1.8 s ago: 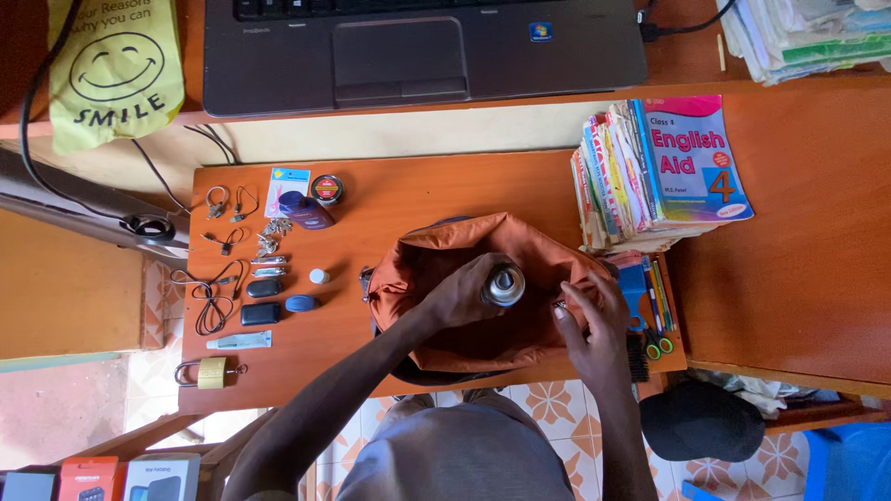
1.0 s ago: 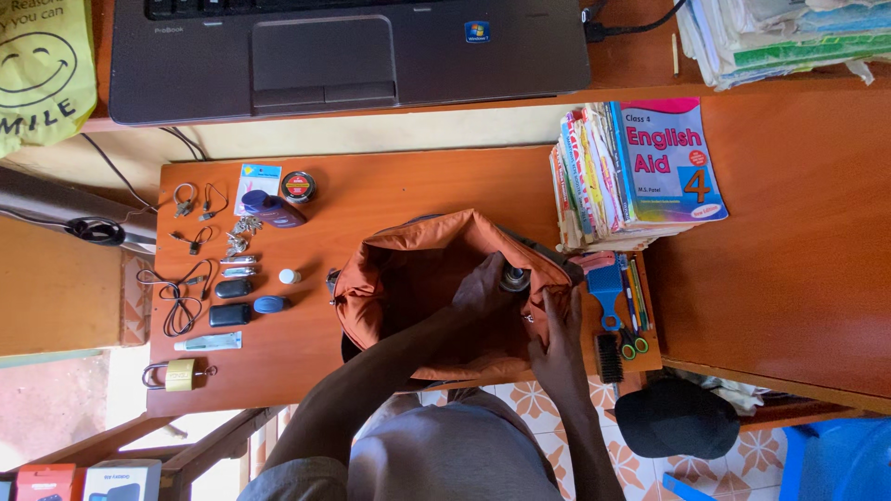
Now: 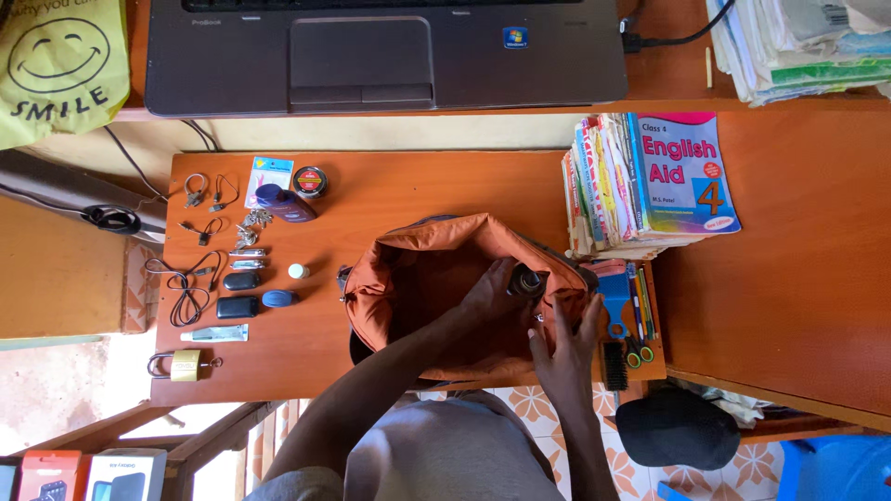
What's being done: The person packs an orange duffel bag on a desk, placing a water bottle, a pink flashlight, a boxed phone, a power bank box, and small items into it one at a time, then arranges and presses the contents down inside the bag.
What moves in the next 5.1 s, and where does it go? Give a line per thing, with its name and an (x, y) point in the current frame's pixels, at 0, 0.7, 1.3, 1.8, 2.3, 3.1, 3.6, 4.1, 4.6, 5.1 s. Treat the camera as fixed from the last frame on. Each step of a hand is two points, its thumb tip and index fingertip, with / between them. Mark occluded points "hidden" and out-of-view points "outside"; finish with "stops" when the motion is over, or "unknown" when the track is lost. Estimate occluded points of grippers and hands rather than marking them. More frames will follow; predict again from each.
light blue bottle with metal top: (526, 283) (508, 284) stops
dark blue lotion bottle: (285, 203) (285, 203) (285, 203) (157, 170) (156, 185) (297, 288) (441, 305) (496, 313) (518, 324) (516, 326)
left hand: (540, 293)/(529, 258) (333, 320)/(343, 290) (155, 212)/(159, 200) (164, 174)/(121, 137) (150, 185)/(133, 171) (286, 310)/(280, 272) (441, 321)/(436, 293) (505, 328)/(490, 298) (539, 362)/(537, 345) (544, 346)/(544, 338)
right hand: (532, 331)/(555, 294) (379, 312)/(377, 285) (244, 288)/(238, 267) (206, 274)/(199, 255) (211, 297)/(205, 277) (378, 324)/(375, 300) (498, 328)/(506, 307) (526, 341)/(530, 306) (544, 365)/(547, 320) (533, 366)/(537, 323)

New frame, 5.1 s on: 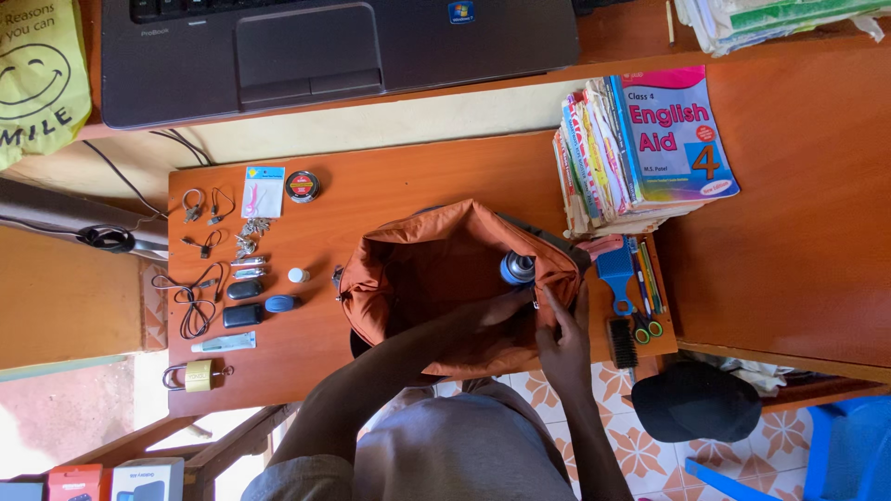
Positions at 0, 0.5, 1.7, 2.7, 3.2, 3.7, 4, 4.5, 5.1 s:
pink flashlight: (601, 245) (601, 245) (601, 245) (599, 242) (620, 245) (603, 273) (514, 291) (488, 278) (506, 289)
left hand: (554, 311)/(555, 304) (535, 301)/(540, 303) (367, 341)/(374, 301) (479, 332)/(473, 294) (517, 318)/(507, 281) (499, 325)/(496, 288) (486, 338)/(487, 287) (469, 281)/(467, 276) (503, 283)/(502, 276)
right hand: (544, 331)/(544, 288) (518, 320)/(524, 288) (415, 317)/(411, 297) (597, 237)/(604, 222) (638, 251)/(637, 240) (605, 294)/(633, 275) (496, 322)/(502, 298) (474, 305)/(470, 283) (526, 305)/(523, 294)

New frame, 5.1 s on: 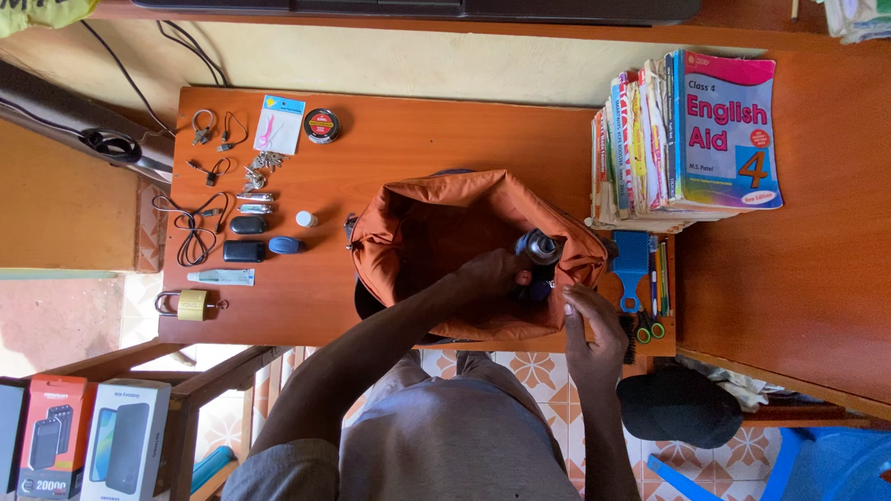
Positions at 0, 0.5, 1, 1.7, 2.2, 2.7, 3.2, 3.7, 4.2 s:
pink flashlight: (523, 277) (522, 270) (519, 267) (490, 265) stops
left hand: (539, 276)/(537, 267) (531, 276)/(520, 269) (536, 264)/(526, 261) (451, 288)/(452, 251) (354, 303)/(315, 247) (298, 322)/(274, 272) (226, 353)/(207, 306) (292, 423)/(273, 375) (267, 457)/(247, 409)
right hand: (569, 306)/(568, 293) (572, 293)/(571, 279) (577, 287)/(575, 275) (547, 299)/(543, 282) (397, 364)/(391, 332) (326, 360)/(326, 325) (257, 366)/(241, 335) (347, 396)/(343, 363) (322, 412)/(309, 382)

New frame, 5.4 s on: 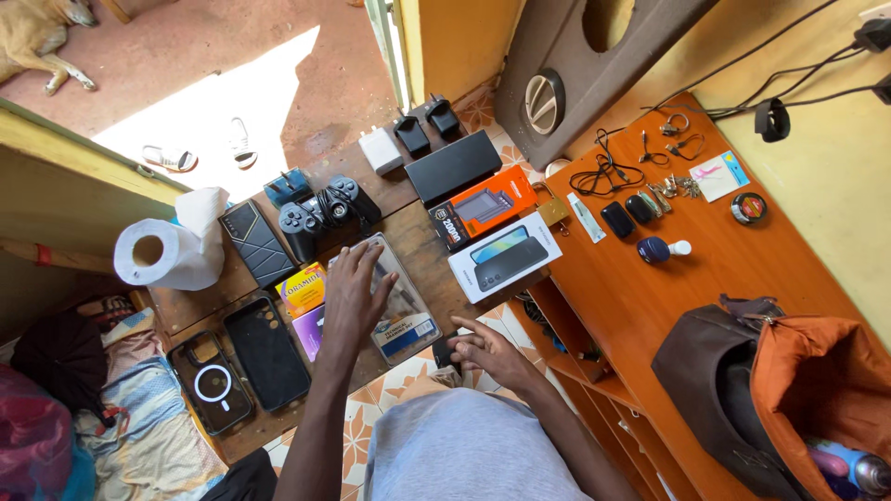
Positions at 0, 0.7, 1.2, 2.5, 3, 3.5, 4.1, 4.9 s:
clear technical drawing set case: (388, 299) (407, 324) (484, 333) (771, 469) (811, 455) (789, 456) (801, 458) (740, 410)
left hand: (394, 277)/(378, 247) (393, 281)/(378, 255) (452, 286)/(464, 263) (756, 482)/(746, 408) (776, 451)/(786, 400) (741, 423)/(755, 395) (744, 428)/(759, 401) (740, 429)/(771, 392)
right hand: (458, 344)/(455, 319) (449, 354)/(444, 337) (522, 377)/(510, 345) outside/(757, 479) (801, 482)/(812, 465) (805, 489)/(803, 472) (817, 484)/(818, 462) (741, 403)/(749, 370)

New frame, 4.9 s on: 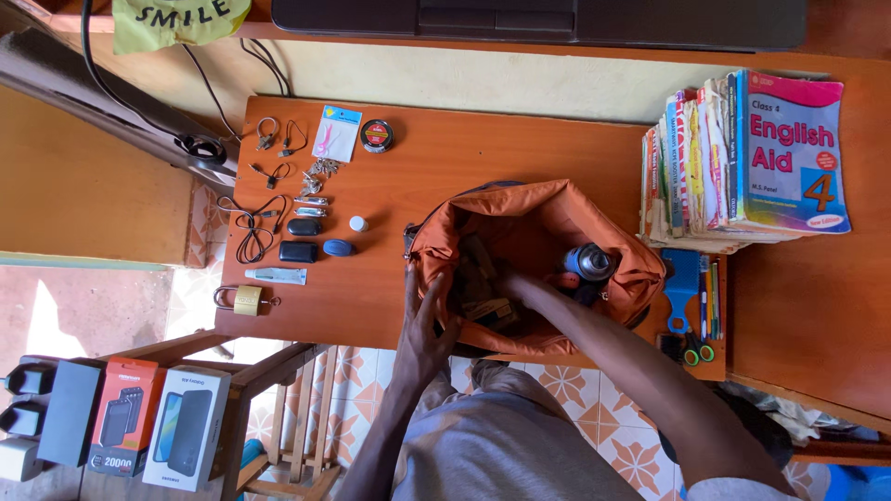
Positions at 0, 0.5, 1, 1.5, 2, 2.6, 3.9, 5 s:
clear technical drawing set case: (476, 283) (468, 279) (474, 279) (476, 287) (473, 271) (470, 264) stops
left hand: (457, 319)/(440, 275) (455, 318)/(437, 276) (446, 336)/(442, 287) (455, 332)/(448, 280) (450, 331)/(448, 283) (448, 327)/(442, 280) (472, 318)/(450, 272) (521, 315)/(500, 278)
right hand: (476, 273)/(468, 237) (456, 263)/(449, 231) (453, 251)/(452, 224) (448, 259)/(437, 245) (452, 261)/(437, 249) (435, 253)/(417, 242) (545, 287)/(524, 264) (611, 292)/(584, 269)

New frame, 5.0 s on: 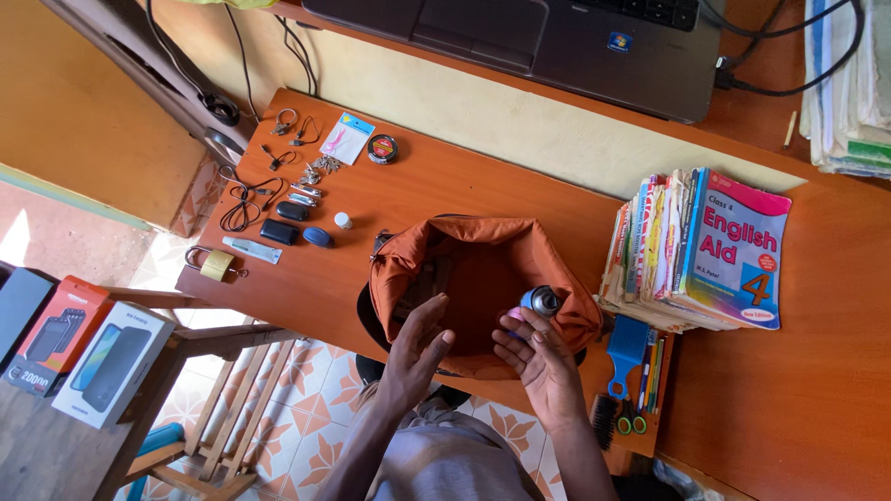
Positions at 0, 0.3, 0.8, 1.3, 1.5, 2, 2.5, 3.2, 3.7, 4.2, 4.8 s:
white Samsung phone box: (113, 365) (113, 365) (113, 365) (113, 365) (113, 365) (113, 365) (113, 365) (130, 316) (143, 325) (189, 370) (279, 417)
left hand: (449, 335)/(442, 298) (418, 336)/(416, 303) (312, 363)/(317, 330) (224, 408)/(233, 369) (180, 429)/(193, 389) (121, 443)/(132, 408) (95, 399)/(98, 372) (81, 365)/(66, 362) (95, 378)/(83, 370) (100, 431)/(113, 399) (193, 440)/(203, 401)
right hand: (539, 335)/(521, 309) (510, 338)/(497, 312) (420, 350)/(409, 326) (323, 383)/(318, 358) (284, 391)/(279, 368) (203, 397)/(201, 377) (173, 318)/(169, 308) (173, 286)/(188, 266) (179, 299)/(190, 280) (223, 358)/(237, 328) (320, 431)/(350, 377)

